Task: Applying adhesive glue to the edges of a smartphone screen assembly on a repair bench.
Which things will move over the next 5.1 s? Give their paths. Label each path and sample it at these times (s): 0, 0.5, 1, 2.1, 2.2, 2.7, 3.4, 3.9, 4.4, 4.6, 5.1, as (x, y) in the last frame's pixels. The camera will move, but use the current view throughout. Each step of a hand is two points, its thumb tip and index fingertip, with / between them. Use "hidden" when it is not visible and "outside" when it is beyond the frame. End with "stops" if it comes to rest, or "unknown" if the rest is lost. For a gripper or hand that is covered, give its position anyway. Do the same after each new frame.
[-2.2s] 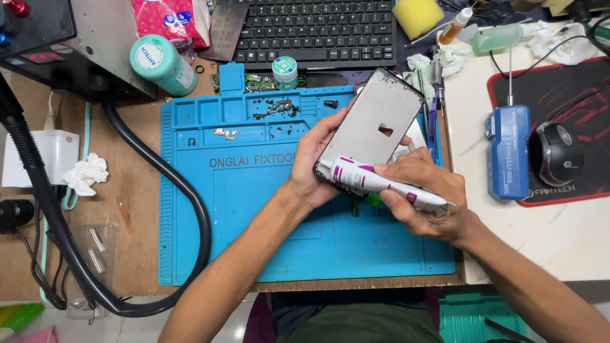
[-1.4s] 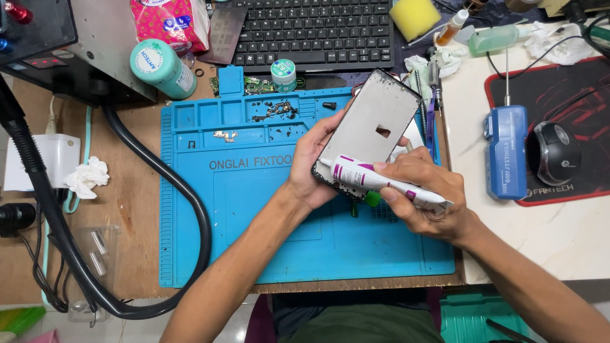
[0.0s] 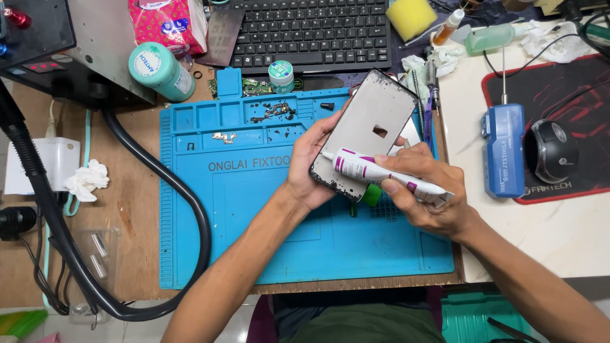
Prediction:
white and purple glue tube: (385, 175) (386, 174) (386, 175) (391, 169) (393, 166) (393, 165) (397, 163) (398, 163) (400, 161) (401, 159) (403, 156)
left hand: (342, 113)/(370, 100) (341, 113)/(369, 97) (338, 106)/(369, 110) (345, 101)/(373, 111) (346, 100)/(374, 110) (340, 108)/(369, 110) (344, 111)/(373, 115) stops
right hand: (387, 186)/(385, 164) (387, 184)/(386, 161) (385, 178)/(379, 158) (390, 172)/(387, 153) (390, 171)/(387, 152) (392, 168)/(389, 150) (394, 167)/(391, 148) (399, 165)/(396, 146) (402, 163)/(399, 143) (402, 161)/(399, 142) (405, 160)/(402, 139)

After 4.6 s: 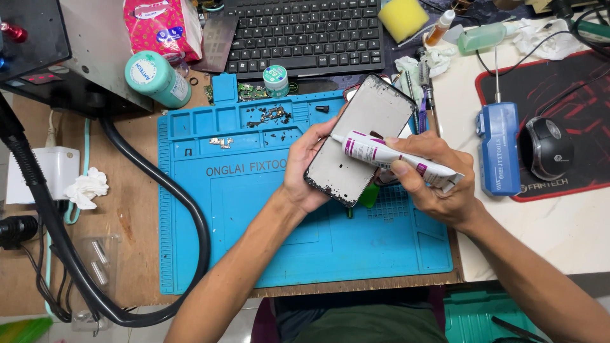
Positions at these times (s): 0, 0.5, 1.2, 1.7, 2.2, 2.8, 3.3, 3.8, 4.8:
white and purple glue tube: (396, 159) (398, 156) (400, 156) (403, 154) (405, 151) (409, 148) (411, 146) (412, 146) (416, 141)
left hand: (336, 110)/(366, 115) (336, 112)/(367, 119) (336, 117)/(367, 122) (336, 116)/(368, 123) (338, 113)/(370, 120) (339, 114)/(372, 123) (340, 115)/(374, 122) stops
right hand: (398, 161)/(394, 142) (400, 160)/(397, 139) (402, 157)/(399, 138) (404, 153)/(401, 136) (405, 152)/(403, 135) (409, 147)/(406, 130) (411, 145)/(409, 128) (412, 145)/(411, 127) (416, 141)/(415, 123)

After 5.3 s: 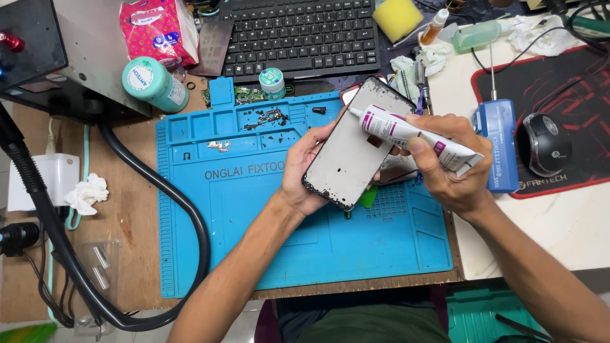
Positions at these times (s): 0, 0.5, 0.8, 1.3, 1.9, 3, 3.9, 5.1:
smartphone frame with grey plate and black edges: (358, 144) (358, 144) (358, 143) (355, 141) (358, 137) (293, 150) (288, 146) (288, 146)
white and purple glue tube: (416, 137) (412, 140) (408, 145) (443, 120) (541, 50) (399, 127) (400, 135) (383, 126)
small crumpled white tissue: (434, 60) (434, 60) (434, 60) (434, 60) (434, 60) (434, 60) (453, 70) (408, 94)
left hand: (339, 118)/(374, 123) (339, 115)/(374, 120) (336, 116)/(373, 122) (321, 111)/(381, 121) (296, 101)/(361, 94) (298, 103)/(281, 124) (407, 155)/(405, 134) (379, 145)/(387, 114)
right hand: (418, 136)/(417, 117) (416, 139)/(414, 121) (410, 142)/(409, 125) (443, 123)/(447, 103) (559, 64)/(563, 39) (400, 131)/(389, 110) (482, 72)/(464, 74) (434, 96)/(415, 85)

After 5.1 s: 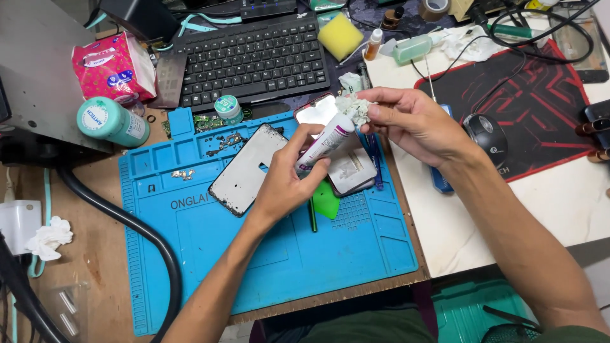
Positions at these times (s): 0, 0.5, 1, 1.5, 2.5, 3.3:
white and purple glue tube: (326, 143) (326, 144) (322, 141) (323, 157) (317, 162) (317, 154)
small crumpled white tissue: (354, 108) (359, 109) (360, 112) (363, 112) (353, 125) (384, 99)
left hand: (325, 161)/(328, 131) (323, 166)/(334, 136) (313, 161)/(319, 122) (324, 158)/(330, 154) (329, 182)/(325, 186) (327, 169)/(312, 165)
right hand: (369, 110)/(353, 101) (362, 119)/(352, 103) (358, 116)/(352, 108) (363, 112)/(359, 111) (352, 123)/(349, 127) (380, 95)/(379, 102)

